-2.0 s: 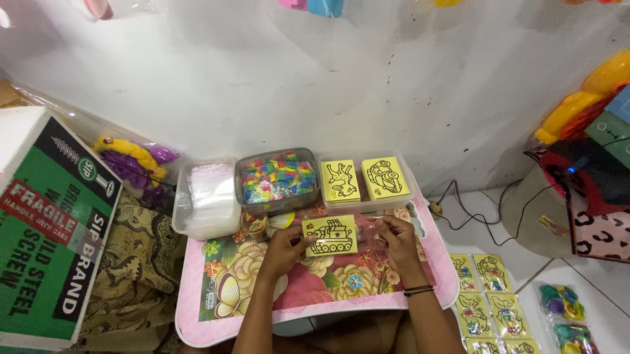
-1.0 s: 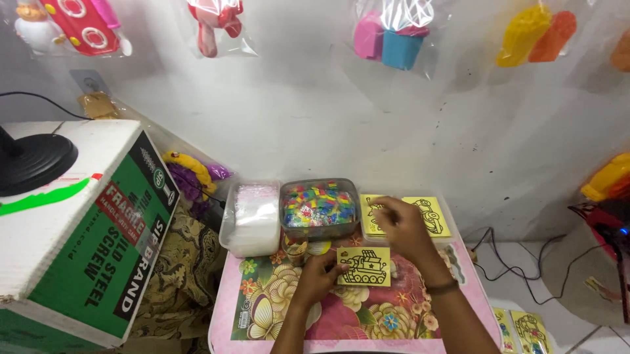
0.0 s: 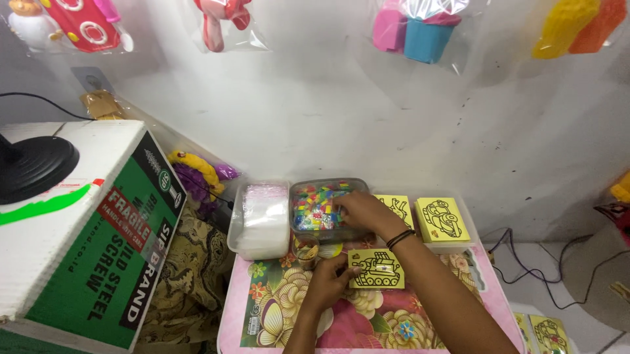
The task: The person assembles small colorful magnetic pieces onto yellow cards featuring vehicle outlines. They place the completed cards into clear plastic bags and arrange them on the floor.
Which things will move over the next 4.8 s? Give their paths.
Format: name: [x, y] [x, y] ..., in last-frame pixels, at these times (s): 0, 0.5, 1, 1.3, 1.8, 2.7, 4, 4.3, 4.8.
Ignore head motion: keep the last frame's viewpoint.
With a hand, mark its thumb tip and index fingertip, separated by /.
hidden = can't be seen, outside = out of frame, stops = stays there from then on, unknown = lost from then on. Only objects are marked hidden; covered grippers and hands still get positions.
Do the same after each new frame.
yellow tank card in clear plastic bag: [375, 268] [377, 269] [375, 269] [375, 269] [374, 272] [373, 269] [382, 284] [378, 285] [376, 281]
strip of small colorful pieces: hidden hidden hidden [357, 213] [420, 239] [414, 268] [390, 280] [381, 285] [377, 281]
left hand: [358, 269]/[362, 265] [361, 269]/[362, 268] [360, 269]/[362, 267] [360, 270]/[361, 266] [358, 271]/[359, 273] [358, 269]/[348, 282] [372, 282]/[372, 289] [374, 283]/[364, 294] [373, 282]/[362, 292]
right hand: [347, 213]/[337, 213] [358, 219]/[342, 216] [351, 216]/[347, 217] [356, 209]/[361, 209] [418, 244]/[418, 237] [431, 268]/[426, 262] [396, 287]/[401, 281] [386, 293]/[386, 275] [381, 281]/[383, 270]

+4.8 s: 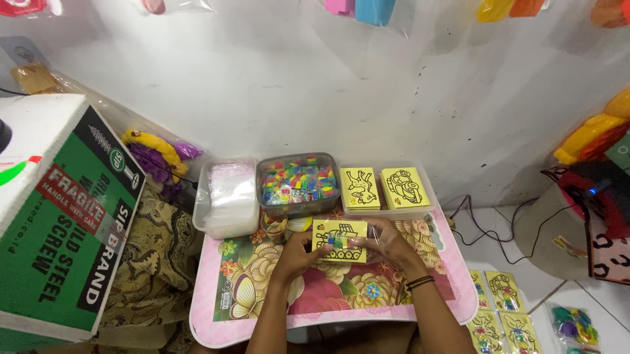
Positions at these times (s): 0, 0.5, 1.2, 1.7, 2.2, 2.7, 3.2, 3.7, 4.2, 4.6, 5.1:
strip of small colorful pieces: [341, 241] [340, 247] [342, 254] [341, 254] [341, 255] [341, 251] [345, 249] [345, 250] [335, 249] [338, 251] [334, 244]
right hand: [344, 240]/[347, 230] [342, 252]/[348, 232] [340, 252]/[346, 240] [341, 255]/[344, 239] [344, 253]/[345, 241] [343, 258]/[347, 228] [343, 257]/[343, 240] [354, 252]/[359, 242] [356, 240]/[359, 237] [357, 238]/[360, 237] [380, 222]/[376, 228]

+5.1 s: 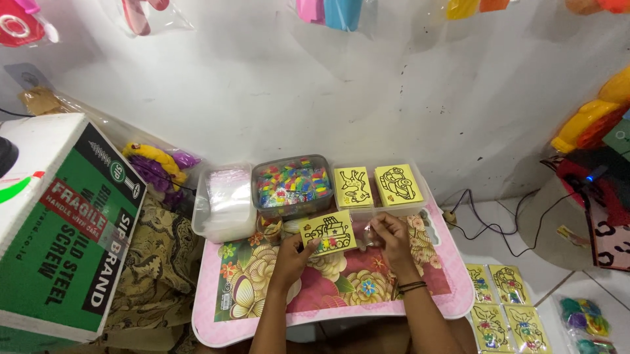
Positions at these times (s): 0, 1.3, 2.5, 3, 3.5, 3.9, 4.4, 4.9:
yellow tank card in clear plastic bag: [328, 233] [324, 245] [331, 239] [324, 240] [327, 236] stops
thin wooden stick: hidden hidden hidden [274, 224] [388, 206] [388, 221] stops
left hand: [320, 237]/[323, 245] [313, 241]/[310, 248] [316, 244]/[320, 229] [315, 235]/[318, 245] [319, 240]/[317, 245] [321, 240]/[323, 246] [321, 242]/[323, 237] [320, 240]/[324, 236]
right hand: [374, 220]/[371, 226] [295, 228]/[279, 219] [282, 232]/[278, 227] [276, 227]/[273, 225] [392, 196]/[393, 198] [388, 223]/[390, 220] stops

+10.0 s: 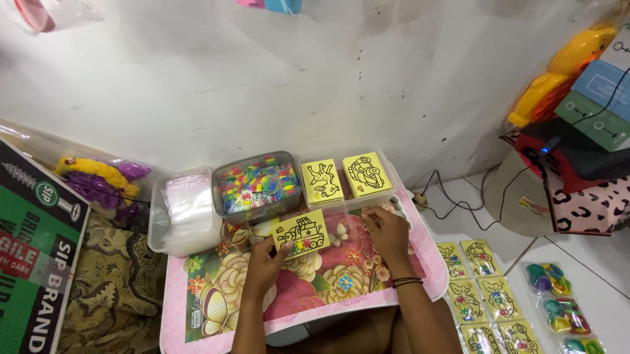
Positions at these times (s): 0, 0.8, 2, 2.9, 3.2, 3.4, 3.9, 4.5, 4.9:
right hand: [364, 216]/[363, 214] [361, 218]/[360, 214] [354, 224]/[357, 210] [370, 208]/[369, 208] stops

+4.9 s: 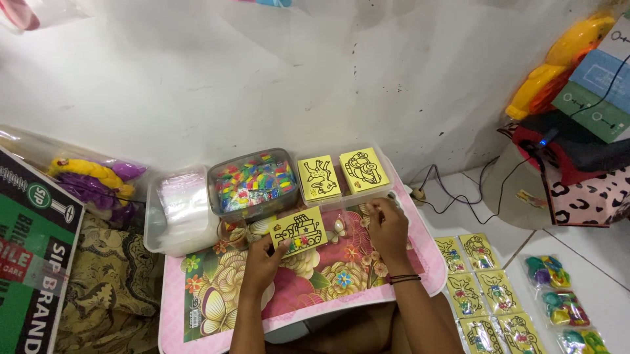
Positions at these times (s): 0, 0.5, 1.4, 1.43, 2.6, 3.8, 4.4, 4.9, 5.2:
yellow tank card in clear plastic bag: [298, 231] [297, 232] [297, 233] [297, 233] [298, 237] [302, 240] [304, 244] stops
strip of small colorful pieces: [300, 241] [299, 242] [299, 243] [298, 243] [298, 249] [301, 251] [302, 257] stops
thin wooden stick: [367, 205] [369, 205] [361, 211] [361, 210] [323, 222] hidden hidden hidden hidden
left hand: [291, 240]/[294, 235] [288, 237]/[294, 244] [288, 237]/[293, 241] [288, 237]/[293, 240] [289, 239]/[287, 250] [303, 233]/[301, 233] [309, 237]/[306, 235] [307, 239]/[308, 240] [307, 239]/[310, 239]
right hand: [369, 205]/[368, 207] [372, 204]/[371, 203] [366, 211]/[378, 196] [367, 211]/[379, 196] [325, 229]/[321, 222] [323, 229]/[319, 221] [317, 239]/[315, 221] [317, 235]/[318, 220] [320, 236]/[319, 231]

